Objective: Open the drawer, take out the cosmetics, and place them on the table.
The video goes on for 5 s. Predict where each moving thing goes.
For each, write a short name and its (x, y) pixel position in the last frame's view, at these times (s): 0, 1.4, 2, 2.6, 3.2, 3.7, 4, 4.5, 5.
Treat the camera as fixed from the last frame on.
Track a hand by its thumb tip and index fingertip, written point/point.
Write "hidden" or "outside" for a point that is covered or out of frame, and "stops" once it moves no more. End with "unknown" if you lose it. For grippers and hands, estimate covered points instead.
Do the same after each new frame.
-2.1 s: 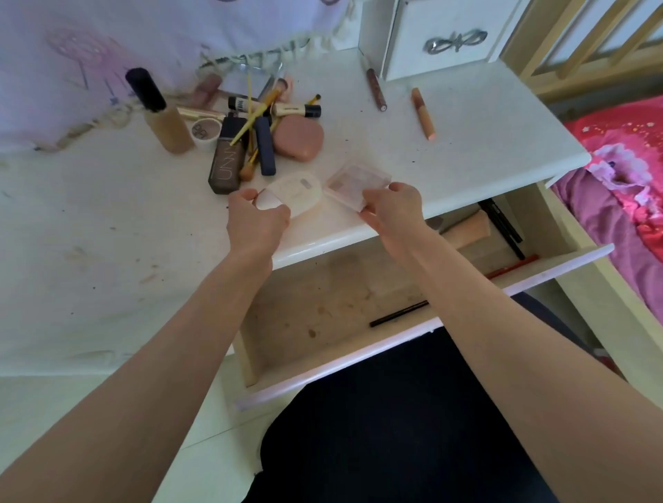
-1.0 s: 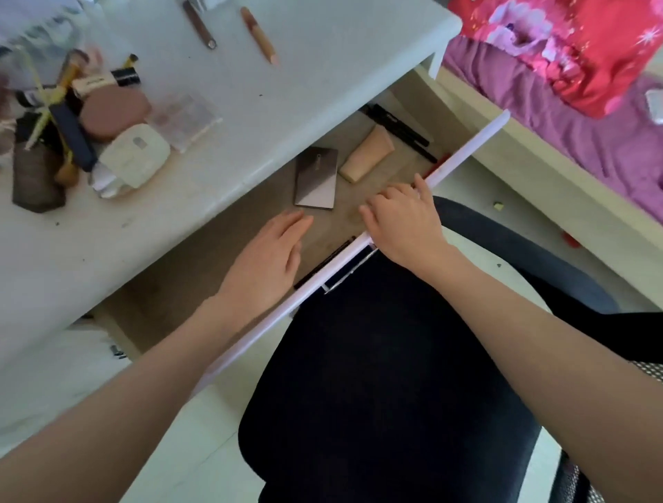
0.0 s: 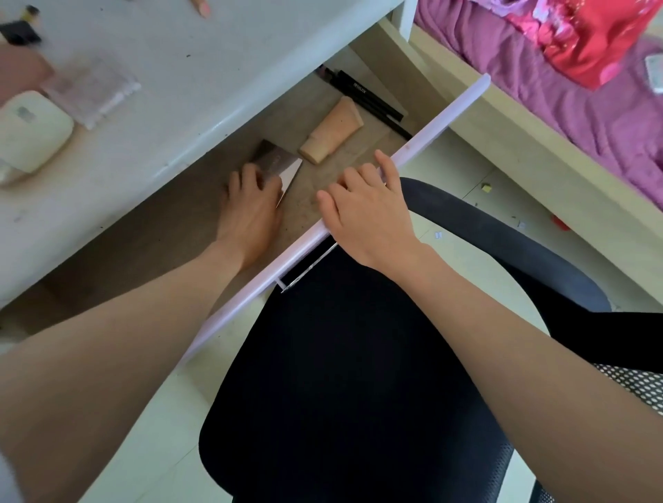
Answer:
dark rectangular compact: (275, 169) (88, 63) (83, 55) stops
peach cosmetic tube: (331, 130) (331, 130) (331, 130) (331, 130) (338, 122) (320, 156) (306, 184) (178, 131) (94, 119)
bunch of black makeup brushes and pencils: (365, 100) (365, 100) (365, 100) (365, 100) (353, 91) (337, 111) (329, 119) (266, 68) (147, 46)
lilac-fronted wooden drawer: (316, 234) (305, 259) stops
left hand: (276, 202)/(270, 193) outside outside (192, 232)/(215, 208) (331, 190)/(332, 127) (315, 188)/(309, 148) (293, 195)/(294, 170) (124, 124)/(129, 119) outside
right hand: (331, 184)/(344, 203) (101, 72)/(97, 79) (102, 66)/(86, 60) (306, 135)/(310, 128) (373, 114)/(375, 95) (346, 131)/(356, 122) (359, 129)/(354, 136) (219, 81)/(221, 110) (60, 54)/(116, 54)

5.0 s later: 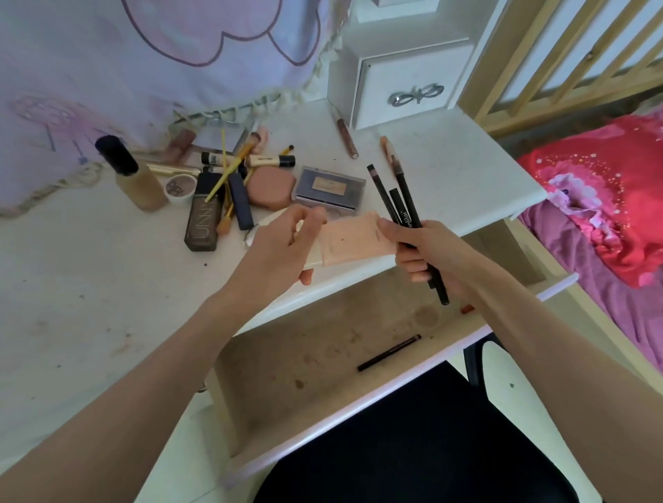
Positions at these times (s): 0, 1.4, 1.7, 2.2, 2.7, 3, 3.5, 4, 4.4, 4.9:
peach cosmetic tube: (342, 240) (298, 137) stops
bunch of black makeup brushes and pencils: (409, 223) (340, 139) stops
black eyeliner pencil: (388, 353) (388, 353) (394, 346) (372, 354) (373, 354) (383, 316) (283, 181) (293, 184) stops
red lip pencil: (467, 308) (467, 308) (467, 308) (484, 311) (497, 313) (432, 278) (389, 224) (356, 206) stops
lilac-fronted wooden drawer: (414, 371) (414, 371) (414, 371) (414, 371) (414, 371) (414, 371) (414, 371) (414, 371) (410, 357) (421, 354)
left hand: (320, 206)/(327, 221) (405, 281)/(423, 281) (388, 337)/(395, 331) (385, 350)/(389, 350) (387, 354)/(392, 358) (382, 328)/(387, 323) (288, 204)/(284, 186) (323, 232)/(333, 204) (412, 399)/(417, 366) (396, 396)/(410, 365)
right hand: (374, 222)/(416, 238) (452, 254)/(442, 249) (472, 299)/(458, 291) (473, 298)/(473, 305) (460, 304)/(466, 309) (432, 271)/(426, 284) (389, 207)/(383, 207) (395, 224)/(388, 231) (468, 366)/(451, 356) (433, 384)/(442, 343)

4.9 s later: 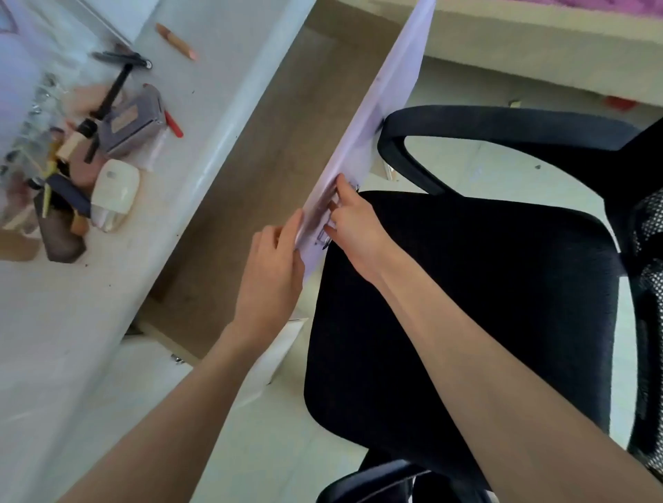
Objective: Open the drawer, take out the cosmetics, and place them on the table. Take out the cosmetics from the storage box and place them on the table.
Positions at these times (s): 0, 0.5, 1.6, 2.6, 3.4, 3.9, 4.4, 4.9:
lilac-fronted wooden drawer: (331, 202) (295, 184) (208, 173) hidden hidden hidden hidden hidden
left hand: (299, 253)/(298, 218) (237, 220)/(210, 191) (145, 212)/(121, 187) unknown
right hand: (336, 219)/(334, 177) (295, 191)/(286, 144) (193, 181)/(207, 148) unknown

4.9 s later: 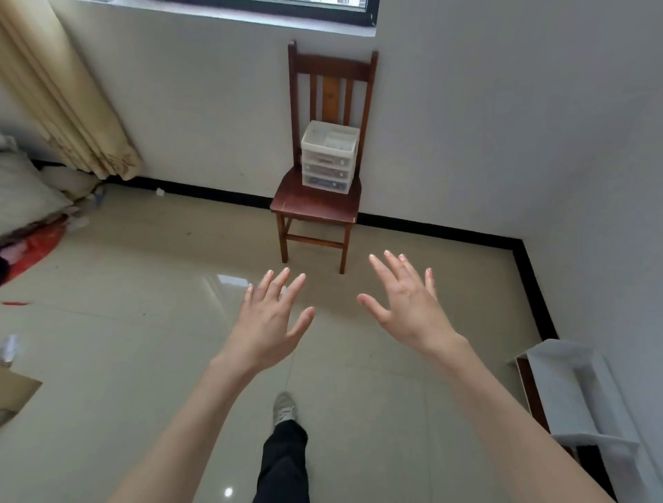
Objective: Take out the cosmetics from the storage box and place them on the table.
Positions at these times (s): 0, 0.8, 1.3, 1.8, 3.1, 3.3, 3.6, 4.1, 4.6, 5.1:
clear plastic storage box drawer: (327, 161) (327, 161) (327, 161) (322, 151) (317, 130) (320, 115) stops
false eyelash case: hidden hidden hidden hidden (319, 150) (319, 156) (319, 162) (337, 145) (344, 162) (335, 168)
small square eyeshadow palette: hidden hidden hidden hidden (318, 162) (318, 162) (318, 162) (320, 160) (322, 166) (297, 148)
left hand: (311, 309)/(301, 268) (300, 138)/(298, 133) (321, 131)/(315, 131) (314, 146)/(322, 157) (312, 168)/(315, 175) (308, 160)/(311, 164) (307, 155)/(308, 155) (312, 162)/(316, 162) (318, 167)/(321, 165) (293, 152)/(297, 155)
right hand: (360, 291)/(372, 250) (325, 140)/(333, 123) (337, 126)/(340, 118) (336, 147)/(340, 138) (335, 149)/(336, 148) (332, 159)/(336, 162) (328, 164)/(330, 171) (351, 148)/(350, 150) (358, 160)/(354, 166) (352, 163)/(344, 169)

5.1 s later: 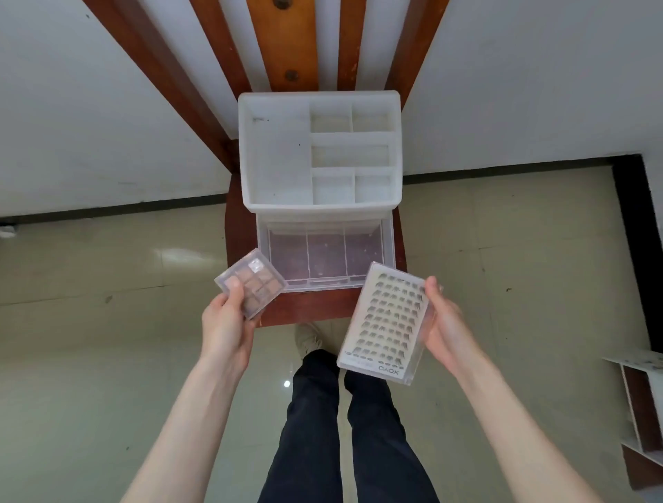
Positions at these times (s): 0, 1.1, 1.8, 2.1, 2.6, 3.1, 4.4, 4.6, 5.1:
false eyelash case: (385, 323) (397, 319) outside outside outside hidden hidden hidden hidden
small square eyeshadow palette: (252, 283) (277, 282) outside outside outside outside hidden hidden hidden
left hand: (242, 279)/(256, 280) (268, 288)/(277, 281) outside outside outside outside unknown
right hand: (423, 276)/(397, 286) (446, 279)/(414, 283) outside outside outside outside unknown

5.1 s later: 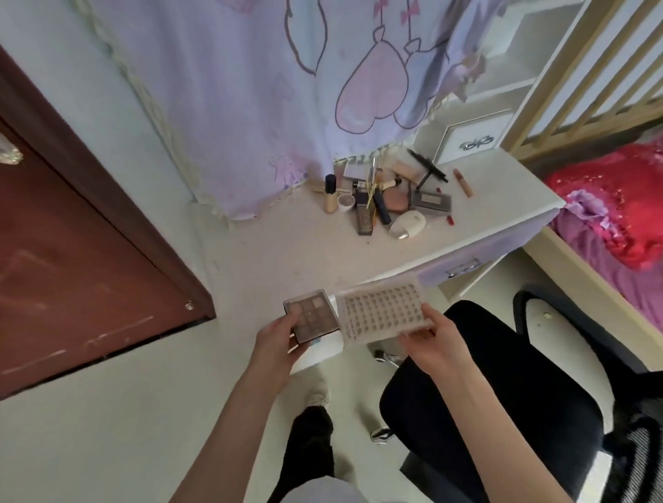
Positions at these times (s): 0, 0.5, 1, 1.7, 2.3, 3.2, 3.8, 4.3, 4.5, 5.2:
false eyelash case: (382, 309) (400, 171) (390, 152) (412, 166) hidden hidden hidden hidden hidden hidden
small square eyeshadow palette: (312, 316) (360, 203) (357, 167) (357, 167) hidden hidden hidden hidden hidden hidden
left hand: (303, 319)/(307, 319) (357, 196)/(358, 195) (361, 183)/(362, 181) (303, 284)/(272, 268) unknown
right hand: (415, 304)/(405, 303) (409, 201)/(409, 199) (404, 180)/(397, 182) (332, 274)/(334, 244) unknown

